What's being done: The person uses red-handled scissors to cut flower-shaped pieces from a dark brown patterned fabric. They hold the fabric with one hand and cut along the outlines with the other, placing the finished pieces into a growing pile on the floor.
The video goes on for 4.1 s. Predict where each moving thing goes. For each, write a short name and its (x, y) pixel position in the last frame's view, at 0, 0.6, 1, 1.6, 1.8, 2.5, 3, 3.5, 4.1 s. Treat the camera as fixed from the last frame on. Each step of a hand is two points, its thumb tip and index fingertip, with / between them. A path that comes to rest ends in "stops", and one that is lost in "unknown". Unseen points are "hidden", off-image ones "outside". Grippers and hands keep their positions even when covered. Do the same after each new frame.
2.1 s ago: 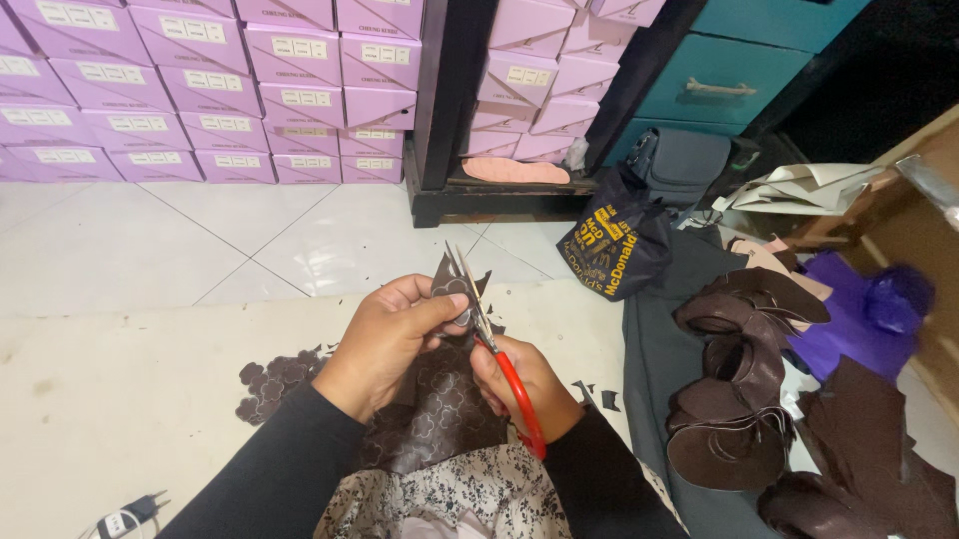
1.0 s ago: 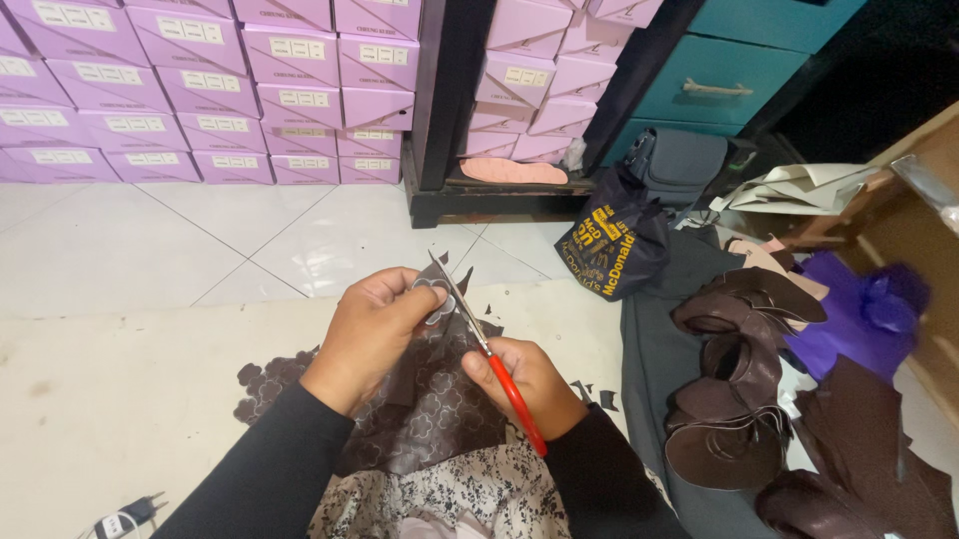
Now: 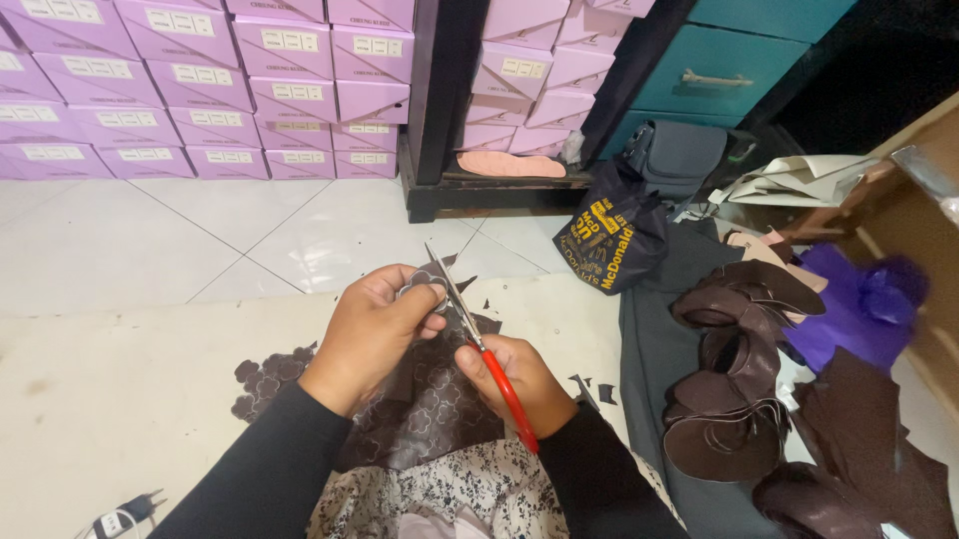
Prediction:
small brown flower-shaped fabric piece: (430, 289) (438, 290) (438, 293) (447, 277) (444, 285) (431, 284) (439, 286) (442, 286) (452, 287)

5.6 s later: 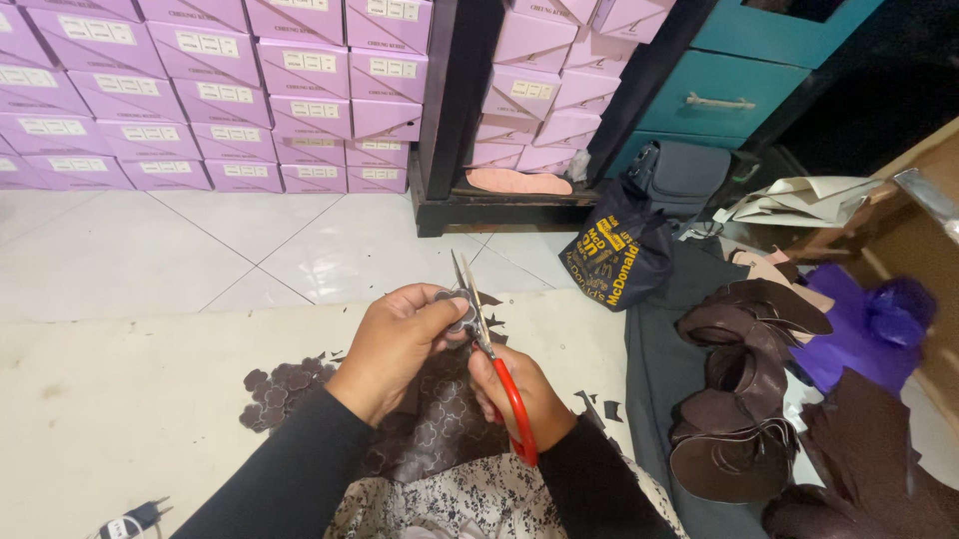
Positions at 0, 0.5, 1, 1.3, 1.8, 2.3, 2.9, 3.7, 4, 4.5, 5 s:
red-handled scissors: (491, 353) (490, 353) (491, 353) (490, 353) (492, 354) (491, 358) (535, 340) (593, 316) (614, 312) (632, 337) (629, 336)
left hand: (459, 303)/(463, 307) (459, 302)/(465, 303) (455, 298)/(460, 304) (451, 298)/(457, 300) (457, 300)/(461, 304) (447, 305)/(452, 307) (442, 288)/(451, 296) (364, 321)/(343, 283) (414, 354)/(405, 359) (426, 400)/(396, 362) (393, 375)/(387, 366)
right hand: (476, 353)/(475, 384) (480, 357)/(473, 385) (477, 356)/(479, 387) (475, 355)/(481, 389) (476, 357)/(474, 382) (476, 365)/(471, 386) (522, 334)/(517, 365) (585, 307)/(555, 339) (612, 311)/(575, 342) (618, 340)/(586, 379) (613, 347)/(588, 387)

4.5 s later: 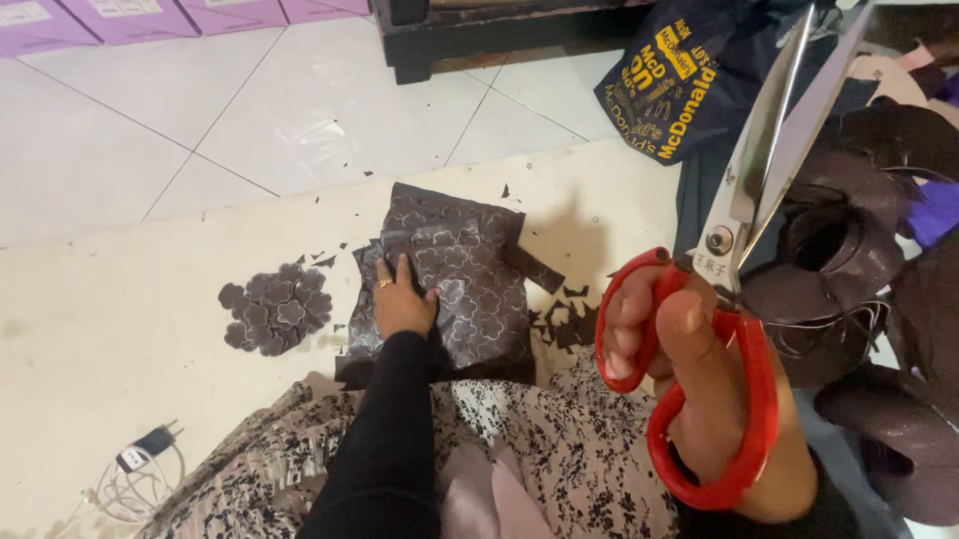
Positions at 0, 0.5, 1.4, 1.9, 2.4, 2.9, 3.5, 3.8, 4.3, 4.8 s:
red-handled scissors: (716, 277) (713, 279) (731, 273) (865, 310) (693, 238) (595, 191) (572, 211) (536, 180) (519, 264) (492, 268)
brown fabric strip with flower outlines: hidden hidden hidden (438, 295) (480, 218) (502, 216) (470, 258) (426, 251) (442, 240) (424, 261)
left hand: (439, 289)/(399, 249) (398, 265)/(390, 254) (516, 314)/(521, 297) (447, 300)/(438, 284) (476, 183)/(462, 176) (493, 171)/(487, 143) (484, 247)/(489, 255) (432, 203)/(451, 206) (453, 195)/(472, 188) (427, 201)/(448, 203)
right hand: (695, 293)/(631, 329) (686, 312)/(634, 344) (696, 293)/(654, 320) (852, 326)/(754, 324) (655, 254)/(631, 300) (523, 213)/(552, 216) (507, 230)/(523, 233) (487, 204)/(484, 228) (494, 277)/(506, 300) (471, 277)/(472, 306)

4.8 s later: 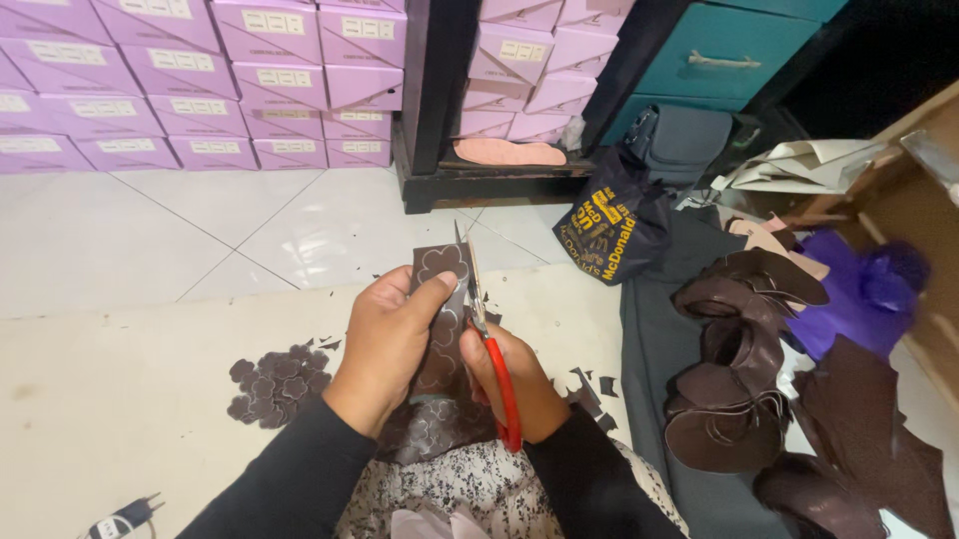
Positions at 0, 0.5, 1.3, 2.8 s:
red-handled scissors: (484, 332) (481, 334) (489, 335) (492, 351)
brown fabric strip with flower outlines: (439, 319) (436, 316) (430, 318) (403, 334)
left hand: (446, 276)/(459, 280) (440, 274)/(452, 277) (439, 273)/(450, 272) (441, 298)/(447, 307)
right hand: (470, 335)/(466, 365) (465, 332)/(468, 370) (472, 338)/(482, 370) (475, 359)/(468, 381)

